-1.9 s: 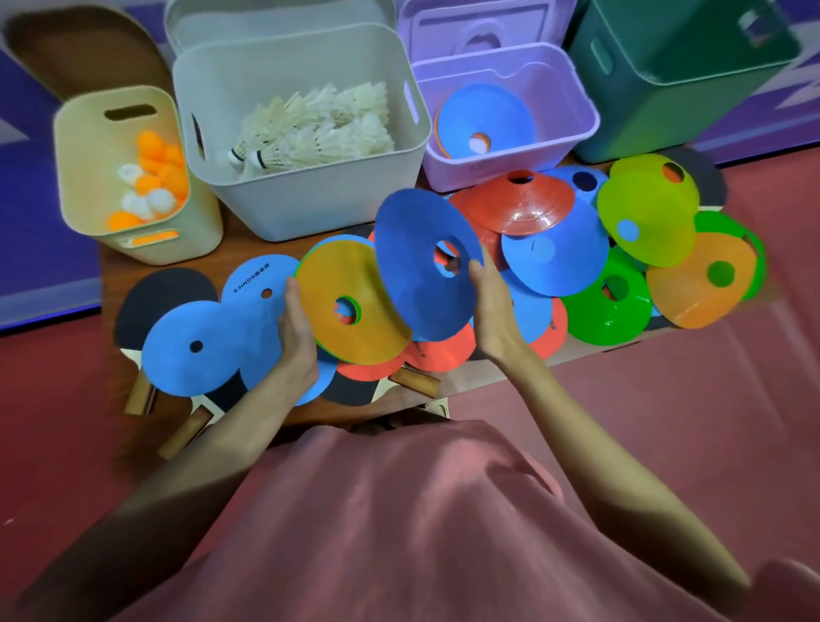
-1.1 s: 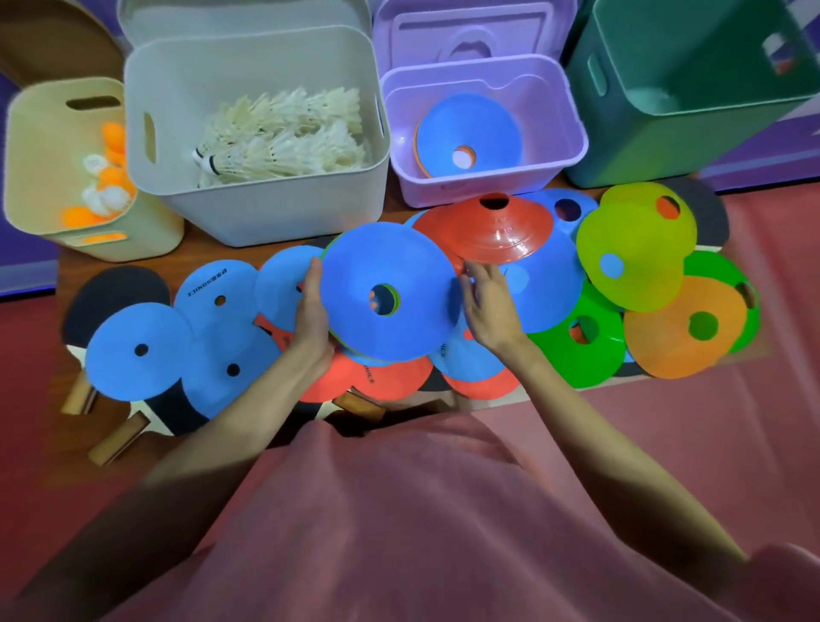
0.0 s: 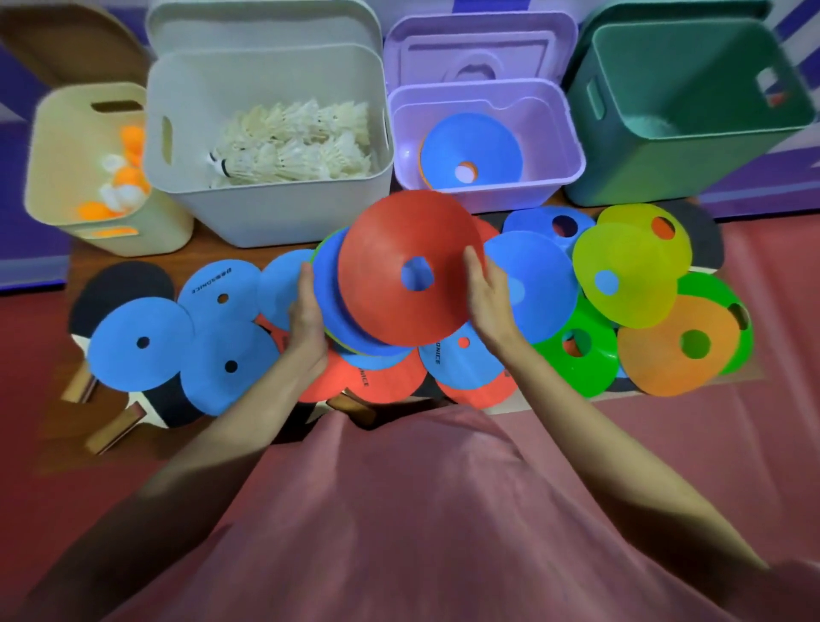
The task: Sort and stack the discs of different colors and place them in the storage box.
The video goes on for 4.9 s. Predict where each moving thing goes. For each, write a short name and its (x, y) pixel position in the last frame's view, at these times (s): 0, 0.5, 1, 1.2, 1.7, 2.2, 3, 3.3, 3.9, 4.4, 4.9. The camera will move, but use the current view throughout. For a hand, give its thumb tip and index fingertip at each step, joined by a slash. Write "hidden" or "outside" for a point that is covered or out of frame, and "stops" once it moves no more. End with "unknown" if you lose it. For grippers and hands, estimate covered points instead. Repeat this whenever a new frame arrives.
stack of disc cones with yellow top: (359, 303) (394, 321) (399, 319) (397, 317) (380, 300) hidden hidden hidden hidden hidden hidden
blue disc cone: (336, 298) (393, 311) (399, 309) (398, 307) hidden hidden hidden hidden hidden hidden hidden
red disc cone: (410, 268) (403, 310) (410, 307) (408, 306) (367, 281) hidden hidden hidden hidden hidden hidden
blue disc cone: (528, 286) (528, 286) (520, 287) (515, 288) (455, 282) (463, 210) (481, 132) (475, 154) stops
red disc cone: (484, 233) (484, 233) (484, 233) (484, 233) (484, 233) (484, 233) (484, 233) (484, 233) (499, 206) (530, 173) (562, 238)
left hand: (311, 256)/(341, 272) (342, 280)/(360, 287) (350, 275)/(370, 280) (352, 273)/(371, 280) (342, 254)/(364, 263) (398, 175)/(423, 175) (437, 130)/(440, 129) (434, 139)/(424, 132) (406, 220)/(415, 206) (376, 263)/(376, 249) (453, 253)/(464, 258)
right hand: (468, 252)/(457, 275) (475, 292)/(483, 296) (542, 318)/(574, 320) (551, 312)/(573, 310) (517, 305)/(521, 296) (526, 206)/(529, 197) (530, 137)/(527, 130) (520, 159)/(527, 147) (467, 280)/(455, 253) (460, 260)/(477, 210) (562, 263)/(541, 255)

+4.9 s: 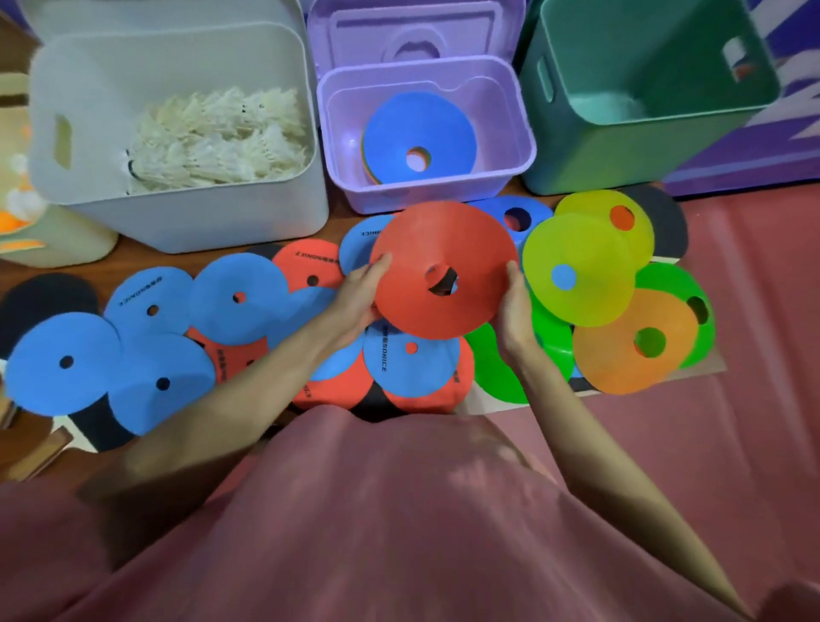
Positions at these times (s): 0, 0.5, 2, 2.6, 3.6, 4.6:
red disc cone: (443, 269) (482, 274) hidden hidden hidden hidden
yellow disc cone: (578, 269) (578, 270) (415, 298) (388, 287) hidden hidden
green disc cone: (519, 357) (519, 357) (522, 337) (509, 319) (429, 294) (497, 316)
orange disc cone: (637, 341) (637, 341) (637, 341) (637, 341) (637, 341) (661, 318)
left hand: (389, 257)/(404, 261) (402, 240)/(416, 253) (360, 268)/(393, 272) (333, 258)/(361, 262) (366, 259)/(401, 268) (465, 292)/(495, 292)
right hand: (505, 265)/(486, 256) (576, 305)/(562, 320) (505, 359)/(516, 341) (466, 339)/(533, 318) (495, 314)/(510, 321) (610, 328)/(663, 310)

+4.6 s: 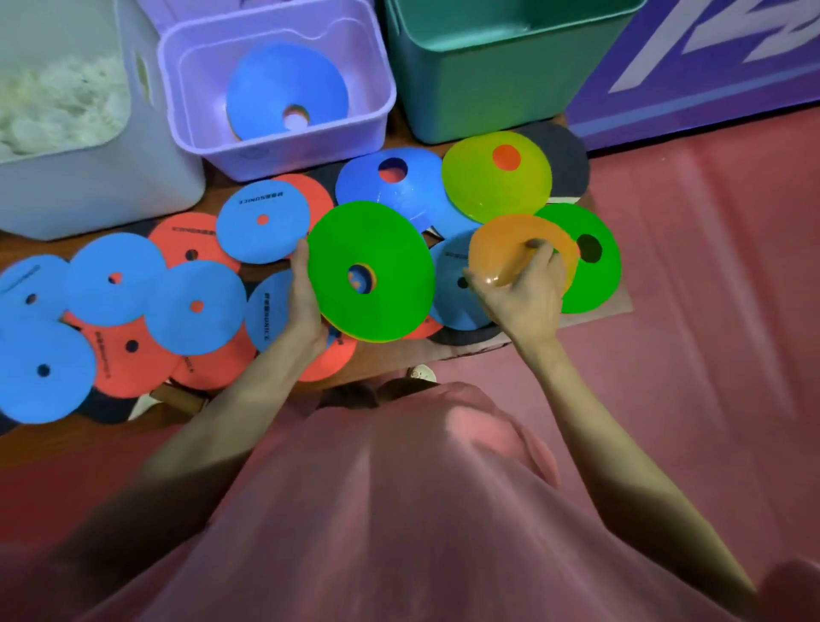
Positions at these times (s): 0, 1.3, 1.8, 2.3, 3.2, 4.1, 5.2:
orange disc cone: (520, 255) (456, 244) (429, 232) (370, 244) hidden hidden hidden
green disc cone: (583, 255) (569, 253) (547, 232) (437, 235) (384, 217) (291, 215) hidden
yellow disc cone: (497, 176) (497, 176) (497, 176) (497, 176) (496, 176) (368, 207) (258, 223)
left hand: (312, 247)/(349, 244) (389, 209)/(421, 214) (362, 200)/(392, 202) (343, 217)/(373, 219) (314, 198)/(345, 194) (275, 199)/(308, 194) (154, 206)/(202, 193)
right hand: (468, 271)/(528, 248) (555, 265)/(585, 238) (520, 267)/(581, 223) (498, 225)/(500, 238) (488, 201)/(503, 149) (424, 157)/(431, 195) (354, 239)/(368, 170)

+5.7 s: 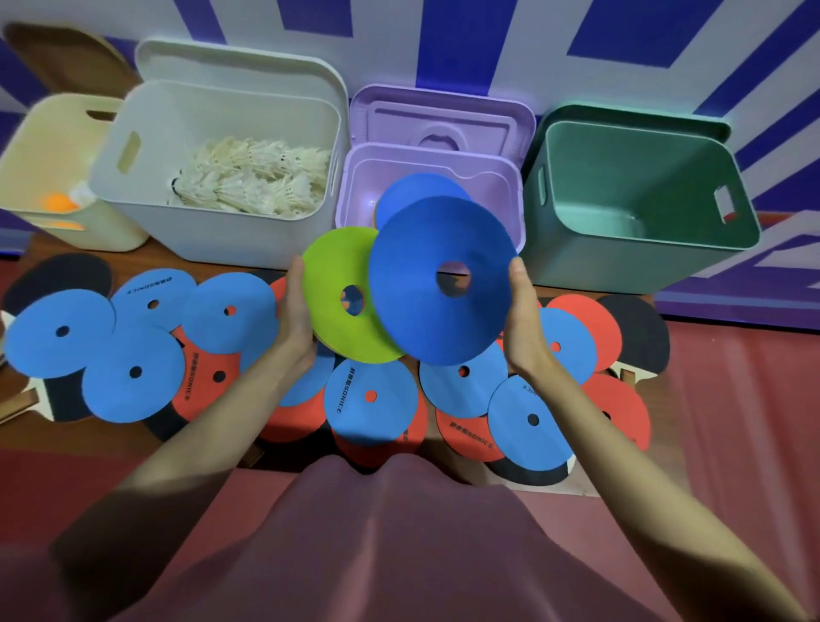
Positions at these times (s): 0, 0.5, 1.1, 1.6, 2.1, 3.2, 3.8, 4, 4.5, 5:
yellow disc cone: (348, 295) (384, 257) hidden hidden hidden hidden hidden hidden hidden hidden
blue disc cone: (443, 280) (394, 251) (428, 202) (426, 213) stops
flat blue disc: (464, 375) (464, 375) (464, 375) (464, 375) (464, 375) (471, 349) (461, 372) (459, 375) (454, 370) (484, 382)
flat blue disc: (532, 421) (532, 421) (532, 421) (532, 421) (532, 421) (532, 421) (529, 420) (525, 422) (534, 385) (492, 378)
left hand: (304, 259)/(338, 261) (328, 218)/(358, 222) (376, 205)/(386, 197) (379, 211)/(378, 198) (385, 262)/(394, 260) (455, 355)/(457, 343) (456, 364)/(465, 363) (453, 363)/(463, 361) (442, 351)/(455, 350) (460, 347)/(476, 353)
right hand: (507, 257)/(471, 249) (447, 240)/(451, 230) (472, 189)/(477, 186) (468, 214)/(478, 201) (488, 325)/(486, 308) (521, 349)/(527, 348) (546, 429)/(573, 425) (574, 437)/(582, 419) (594, 396)/(587, 378) (540, 386)/(535, 373)

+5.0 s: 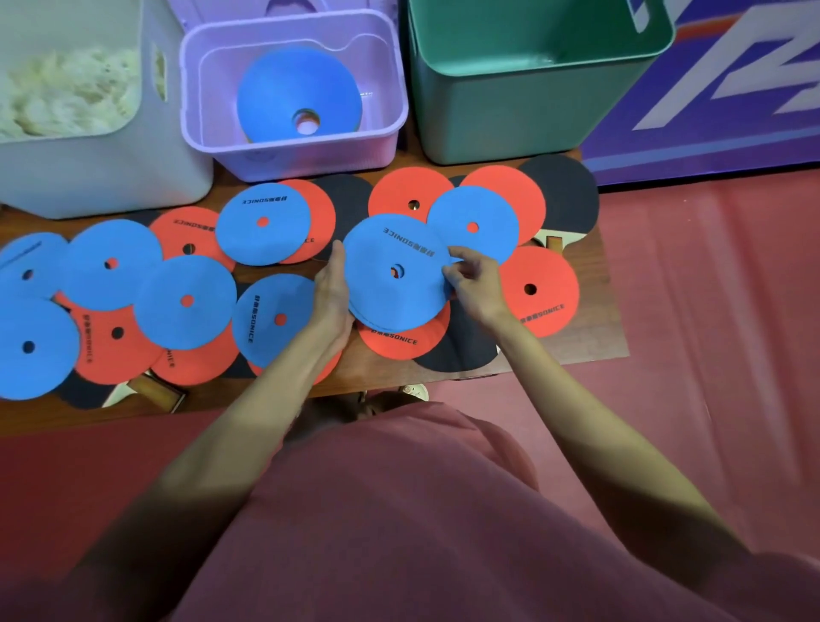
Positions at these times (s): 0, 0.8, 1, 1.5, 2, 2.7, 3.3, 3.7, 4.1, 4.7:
flat blue disc: (397, 272) (392, 255) (387, 254) (350, 257) hidden hidden hidden hidden hidden hidden
flat blue disc: (473, 227) (472, 228) (465, 227) (444, 224) (300, 275) (194, 287) (148, 276) hidden hidden hidden
flat blue disc: (279, 319) (279, 319) (279, 319) (279, 319) (279, 319) (278, 320) (196, 270) (141, 272) (139, 258) (120, 243)
left hand: (338, 241)/(367, 247) (343, 223)/(372, 230) (345, 222)/(368, 231) (301, 228)/(328, 231) (229, 252)/(264, 247) (113, 265)/(154, 263) (70, 254)/(111, 251) (89, 248)/(118, 248) (89, 229)/(127, 239) (74, 215)/(116, 222)
right hand: (449, 269)/(441, 256) (496, 243)/(507, 230) unknown

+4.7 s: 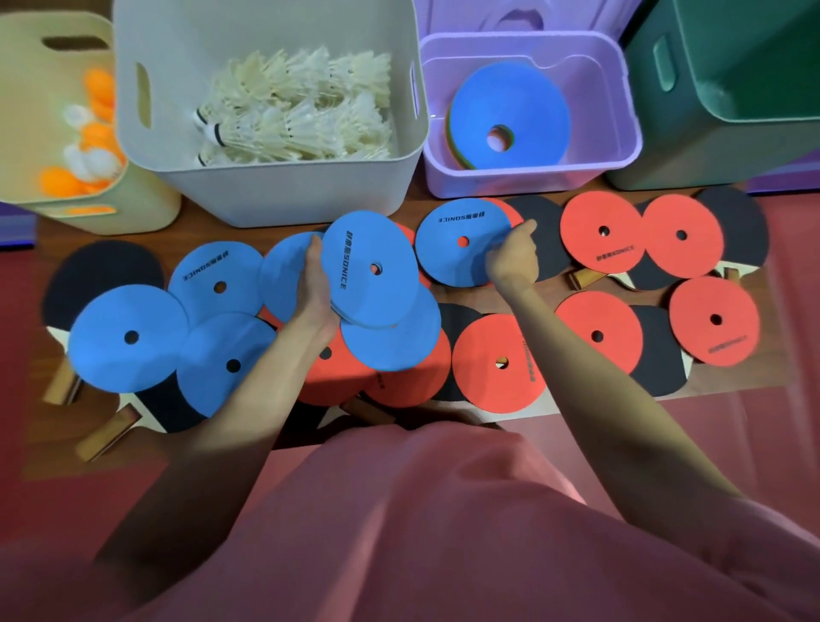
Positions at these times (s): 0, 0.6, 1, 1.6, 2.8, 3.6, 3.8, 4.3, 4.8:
flat blue disc: (372, 268) (422, 262) hidden hidden hidden hidden hidden hidden hidden
flat blue disc: (463, 241) (482, 244) (553, 228) (545, 104) (508, 128) stops
flat blue disc: (392, 333) (392, 333) (392, 333) (392, 333) (392, 333) (390, 320) (402, 316) (451, 302) (446, 316)
flat blue disc: (292, 276) (292, 276) (292, 276) (292, 276) (292, 276) (312, 279) (312, 279) (322, 294) (335, 301)
left hand: (322, 236)/(360, 245) (409, 218)/(432, 223) (519, 185)/(545, 192) (520, 77)/(534, 95) (408, 245)/(415, 234) (314, 276)/(269, 249) (315, 277)/(270, 253) (297, 285)/(289, 273) (318, 306)/(316, 290)
right hand: (497, 249)/(519, 234) (539, 254)/(551, 241) (609, 238)/(621, 228) (611, 93)/(606, 88) (485, 271)/(472, 250) (437, 310)/(434, 299) (444, 301)/(443, 290) (497, 289)/(491, 277) (494, 307)/(491, 302)

